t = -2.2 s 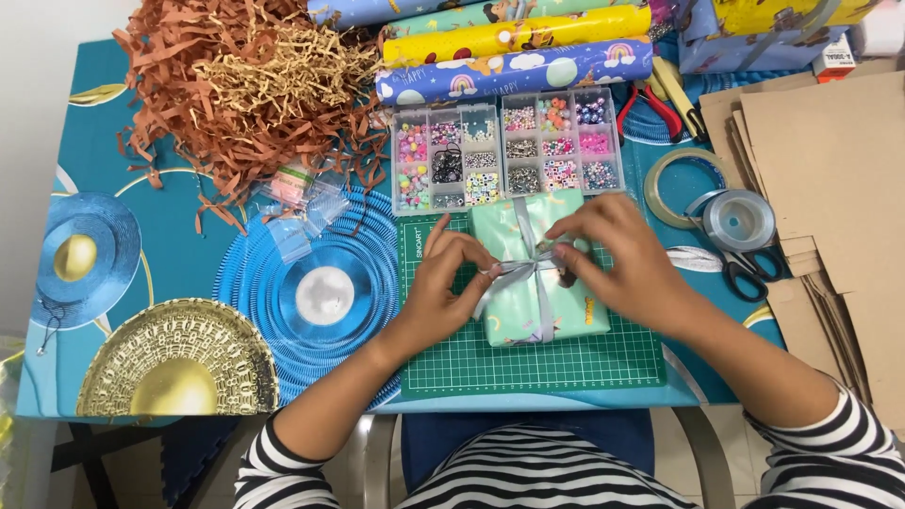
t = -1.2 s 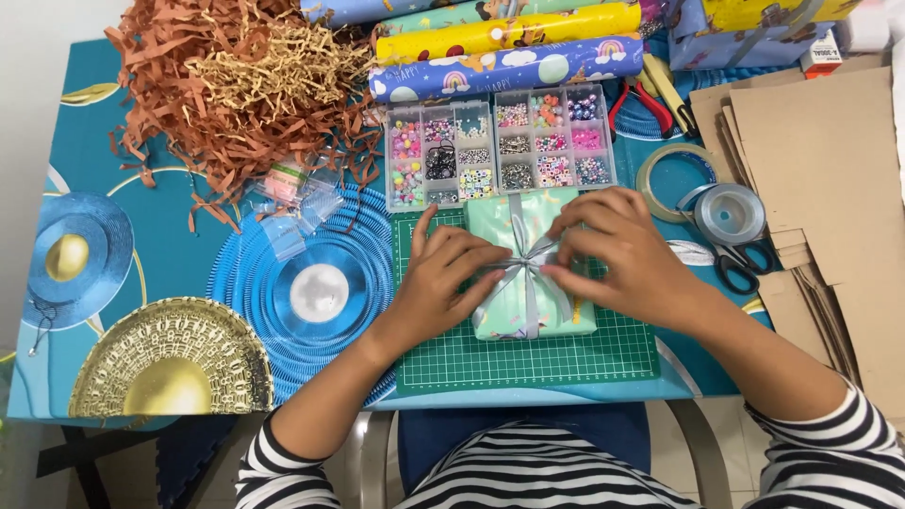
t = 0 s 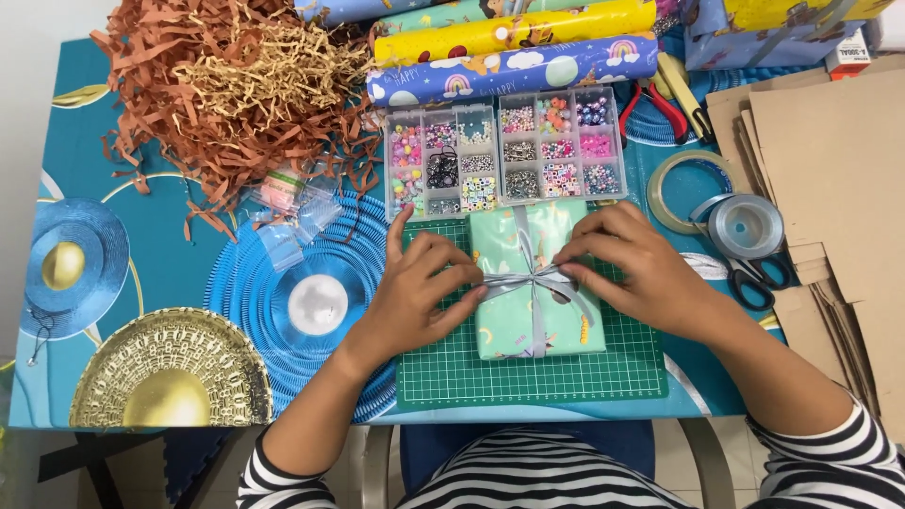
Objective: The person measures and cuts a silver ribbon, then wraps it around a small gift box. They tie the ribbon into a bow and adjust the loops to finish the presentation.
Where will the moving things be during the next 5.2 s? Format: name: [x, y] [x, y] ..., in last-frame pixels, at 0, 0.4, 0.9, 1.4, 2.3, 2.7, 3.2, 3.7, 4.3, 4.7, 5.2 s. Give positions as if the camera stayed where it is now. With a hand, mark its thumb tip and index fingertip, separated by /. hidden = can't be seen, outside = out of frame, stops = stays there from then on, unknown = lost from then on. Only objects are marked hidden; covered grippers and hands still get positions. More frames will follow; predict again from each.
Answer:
right hand: [566, 267]/[561, 259] [569, 263]/[561, 257] [563, 262]/[557, 254] [559, 263]/[558, 249] [568, 257]/[585, 263] [582, 259]/[578, 264] [566, 261]/[562, 256] [566, 282]/[566, 274] [570, 273]/[571, 276] [568, 275]/[576, 277] [572, 281]/[573, 275]

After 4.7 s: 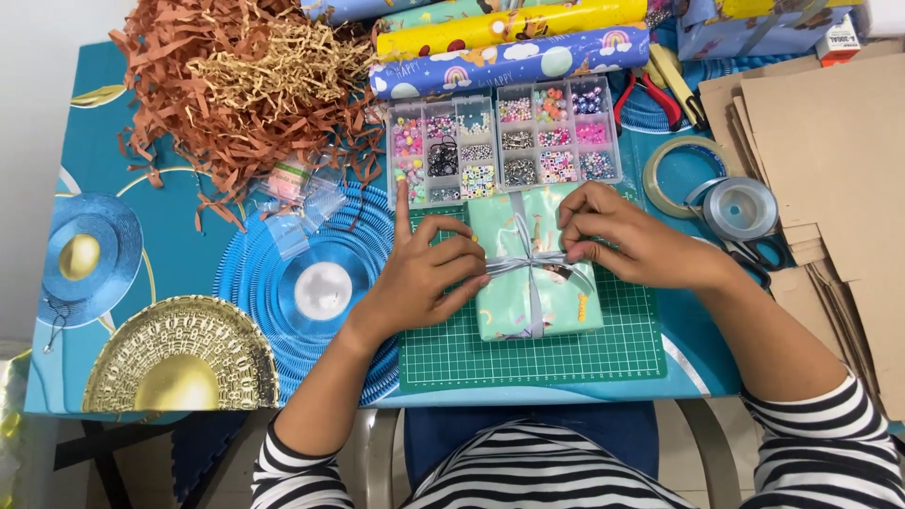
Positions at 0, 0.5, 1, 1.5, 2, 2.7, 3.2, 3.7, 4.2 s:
left hand: [494, 277]/[481, 278] [490, 275]/[480, 270] [494, 273]/[487, 271] [486, 261]/[490, 254] [495, 281]/[481, 271] stops
right hand: [563, 254]/[571, 257] [567, 259]/[568, 254] [570, 248]/[562, 234] [565, 252]/[558, 235] [561, 262]/[562, 254] [559, 264]/[565, 264] [558, 269]/[566, 266] [559, 261]/[566, 262] [566, 248]/[566, 253]

